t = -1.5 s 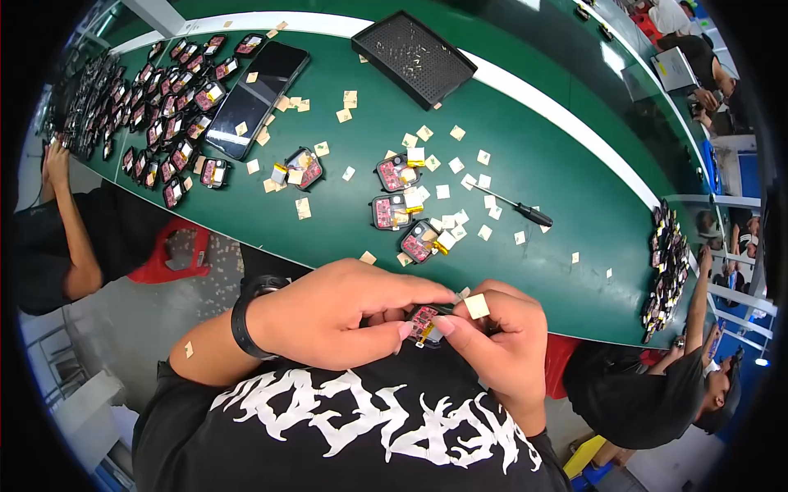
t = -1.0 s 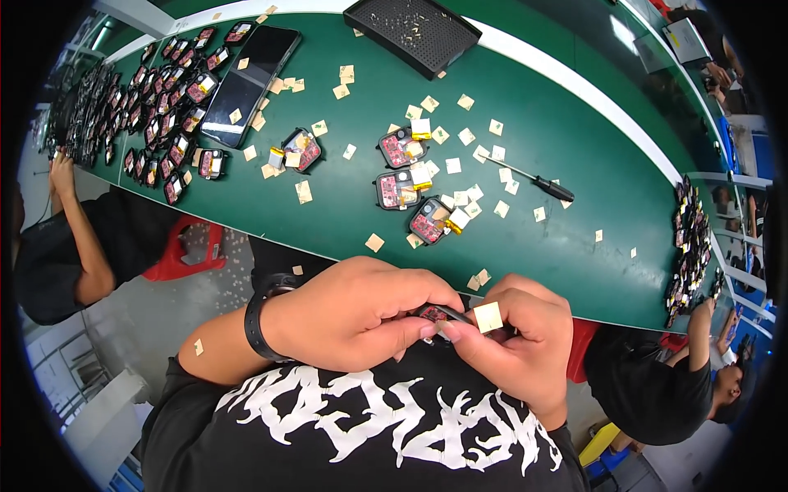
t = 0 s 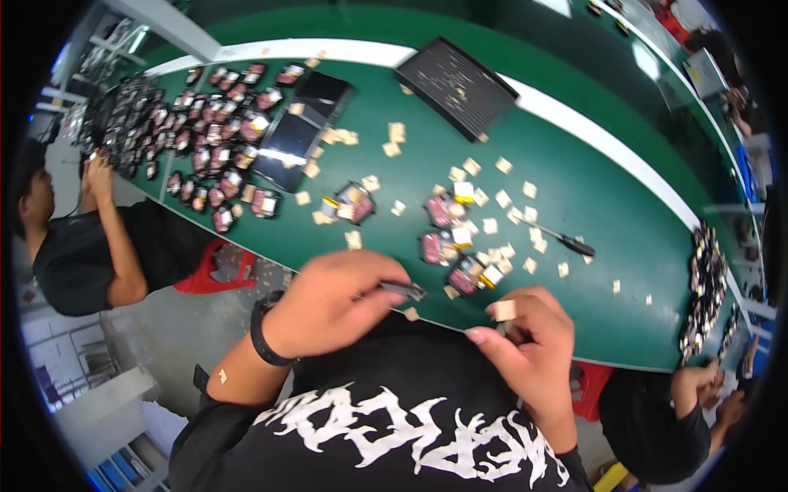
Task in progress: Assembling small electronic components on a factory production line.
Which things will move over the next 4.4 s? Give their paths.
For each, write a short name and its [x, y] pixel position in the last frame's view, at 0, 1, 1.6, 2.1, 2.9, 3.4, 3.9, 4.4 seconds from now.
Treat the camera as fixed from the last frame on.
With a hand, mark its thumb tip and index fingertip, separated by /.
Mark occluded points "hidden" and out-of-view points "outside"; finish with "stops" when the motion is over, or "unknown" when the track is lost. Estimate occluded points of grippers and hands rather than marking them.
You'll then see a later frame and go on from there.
black watch case with pink circuit board: [468, 274] [457, 290] [454, 274] [458, 276] [466, 274] stops
square beige adhesive backing paper: [504, 310] [472, 265] hidden hidden hidden hidden hidden hidden
left hand: [392, 298]/[401, 284] [416, 251]/[452, 247] [456, 287]/[474, 253] [454, 282]/[471, 254] [458, 284]/[480, 265] stops
right hand: [469, 340]/[496, 313] [439, 308]/[476, 264] [504, 295]/[505, 306] [471, 288]/[486, 288] [477, 287]/[494, 287] [476, 296]/[496, 289] [480, 287]/[486, 283] [473, 285]/[477, 279]

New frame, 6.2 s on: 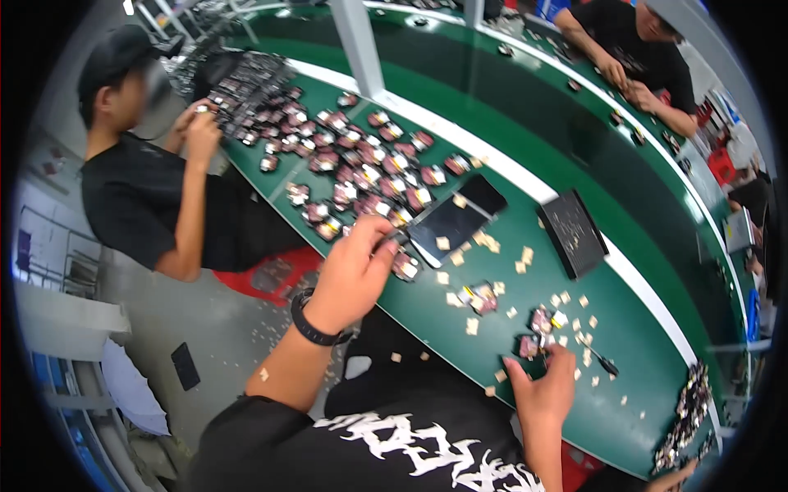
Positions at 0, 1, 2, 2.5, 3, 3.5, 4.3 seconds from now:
black watch case with pink circuit board: [531, 348] [532, 362] [525, 355] [533, 367] [535, 372] [524, 379] [528, 380]
metal tweezers: hidden hidden [524, 388] [527, 389] [531, 393] [557, 399] hidden
left hand: [388, 247]/[389, 233] [384, 198]/[384, 188] [509, 362]/[530, 339] [516, 371]/[535, 352] [521, 377]/[537, 358] [519, 383]/[526, 370] [510, 390]/[527, 372]
right hand: [508, 365]/[550, 347] [509, 372]/[546, 349] [521, 389]/[514, 389] [524, 393]/[522, 395] [524, 396]/[529, 397] [531, 396]/[549, 379] [525, 388]/[526, 392]

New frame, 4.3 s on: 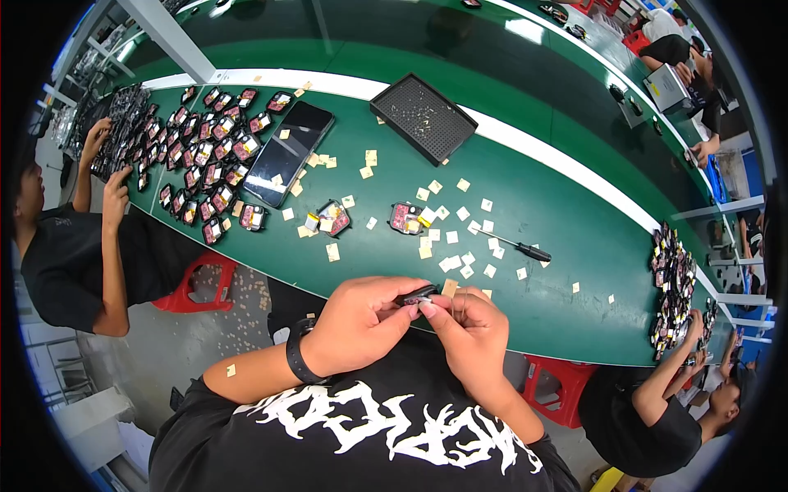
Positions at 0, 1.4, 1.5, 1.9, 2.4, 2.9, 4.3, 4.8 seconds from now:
black watch case with pink circuit board: [419, 295] [406, 316] [404, 314] [300, 252] [279, 232] [335, 273] hidden hidden
black watch case with pink circuit board: [408, 219] [408, 219] [408, 219] [408, 219] [408, 219] [408, 219] [399, 248] [377, 237]
metal tweezers: hidden hidden hidden [398, 277] [451, 246] hidden [424, 259] [423, 267]
left hand: [408, 312]/[422, 286] [386, 330]/[408, 304] [385, 326]/[405, 302] [304, 268]/[321, 233] [285, 239]/[290, 222] [334, 282]/[353, 271] [341, 231]/[348, 190] [378, 247]/[390, 221]
right hand: [426, 305]/[434, 310] [408, 321]/[422, 322] [406, 320]/[419, 318] [389, 288]/[394, 264] [423, 255]/[434, 228] [360, 291]/[352, 277] [386, 270]/[398, 225] [457, 257]/[453, 296]

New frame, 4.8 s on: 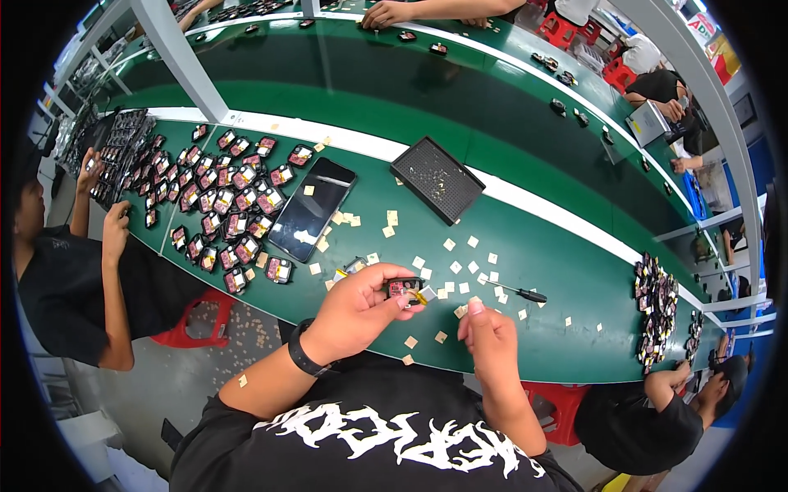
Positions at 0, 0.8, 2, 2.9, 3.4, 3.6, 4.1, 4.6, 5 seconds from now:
black watch case with pink circuit board: [404, 290] [419, 293] [432, 320] [439, 327] [433, 346] [432, 344] [307, 261] hidden hidden
black watch case with pink circuit board: [355, 268] [355, 268] [355, 268] [355, 268] [355, 268] [355, 268] [355, 268] [379, 279] [414, 283]
metal tweezers: [443, 315] [441, 325] [479, 322] [480, 336] [469, 341] [453, 327] [416, 294] [396, 290] [449, 304]
left hand: [405, 299]/[414, 276] [413, 295]/[421, 277] [428, 322]/[438, 307] [429, 338]/[442, 322] [429, 348]/[439, 339] [430, 339]/[436, 338] [306, 259]/[306, 253] [223, 187]/[215, 171] [403, 291]/[418, 261]
right hand: [470, 304]/[465, 337] [437, 322]/[431, 328] [452, 320]/[457, 302] [446, 338]/[446, 334] [432, 349]/[446, 338] [431, 352]/[446, 338] [399, 311]/[416, 277] [377, 293]/[398, 271] [413, 312]/[438, 284]

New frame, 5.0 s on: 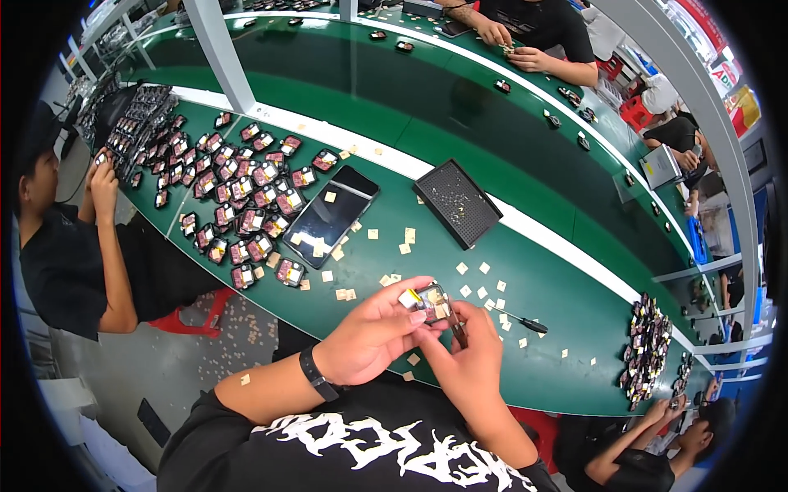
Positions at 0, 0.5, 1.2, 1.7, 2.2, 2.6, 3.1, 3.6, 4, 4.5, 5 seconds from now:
black watch case with pink circuit board: [431, 304] [445, 326] [440, 330] [439, 344] [445, 346] [446, 342] [449, 349] [434, 350] [436, 351] [419, 341] [224, 189]
metal tweezers: [458, 327] [471, 344] [454, 356] [475, 349] [482, 362] [475, 362] [483, 351] hidden hidden hidden hidden
left hand: [418, 311]/[434, 282] [433, 342]/[446, 312] [436, 337]/[439, 321] [434, 346]/[441, 340] [437, 352]/[458, 332] [433, 346]/[454, 330] [434, 355]/[462, 331] [424, 359]/[450, 331] [425, 371]/[456, 327] [404, 348]/[426, 327] [225, 198]/[223, 175]
right hand: [423, 331]/[450, 306] [459, 347]/[465, 346] [455, 358]/[468, 350] [447, 351]/[455, 338] [455, 356]/[462, 352] [451, 357]/[453, 346] [453, 344]/[462, 341] [471, 343]/[469, 343] [547, 354]/[551, 347] [556, 350]/[557, 346] [557, 363]/[559, 365]

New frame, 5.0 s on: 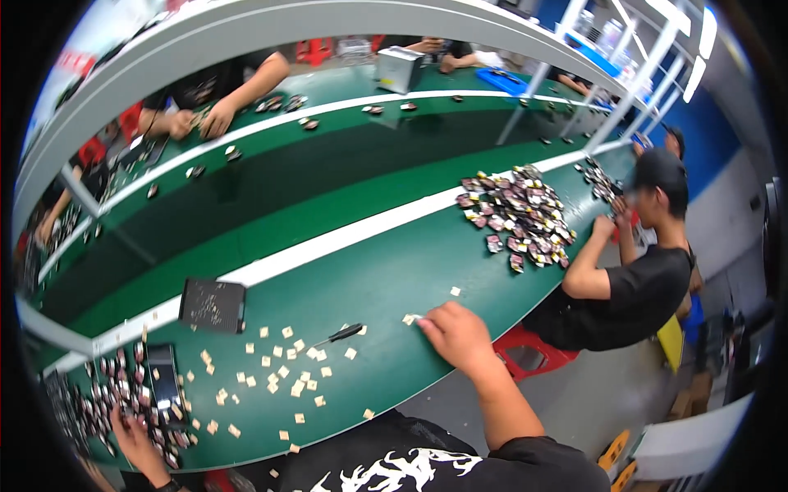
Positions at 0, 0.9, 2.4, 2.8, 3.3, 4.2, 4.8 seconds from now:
black watch case with pink circuit board: hidden hidden [295, 396] [288, 409] [315, 417] [324, 422] [311, 421]
black-handled screwdriver: [336, 336] [336, 336] hidden [336, 363] [350, 415] [352, 424] [344, 416]
left hand: [129, 417]/[117, 404] [170, 404]/[168, 378] [289, 406]/[287, 375] [274, 415]/[276, 388] [296, 424]/[305, 392] [306, 429]/[316, 400] [308, 429]/[306, 406]
right hand: [424, 324]/[431, 322] [542, 243]/[558, 227] [345, 354]/[325, 337] [355, 365]/[340, 360] [373, 399]/[357, 401] [374, 412]/[359, 415] [375, 409]/[355, 408]

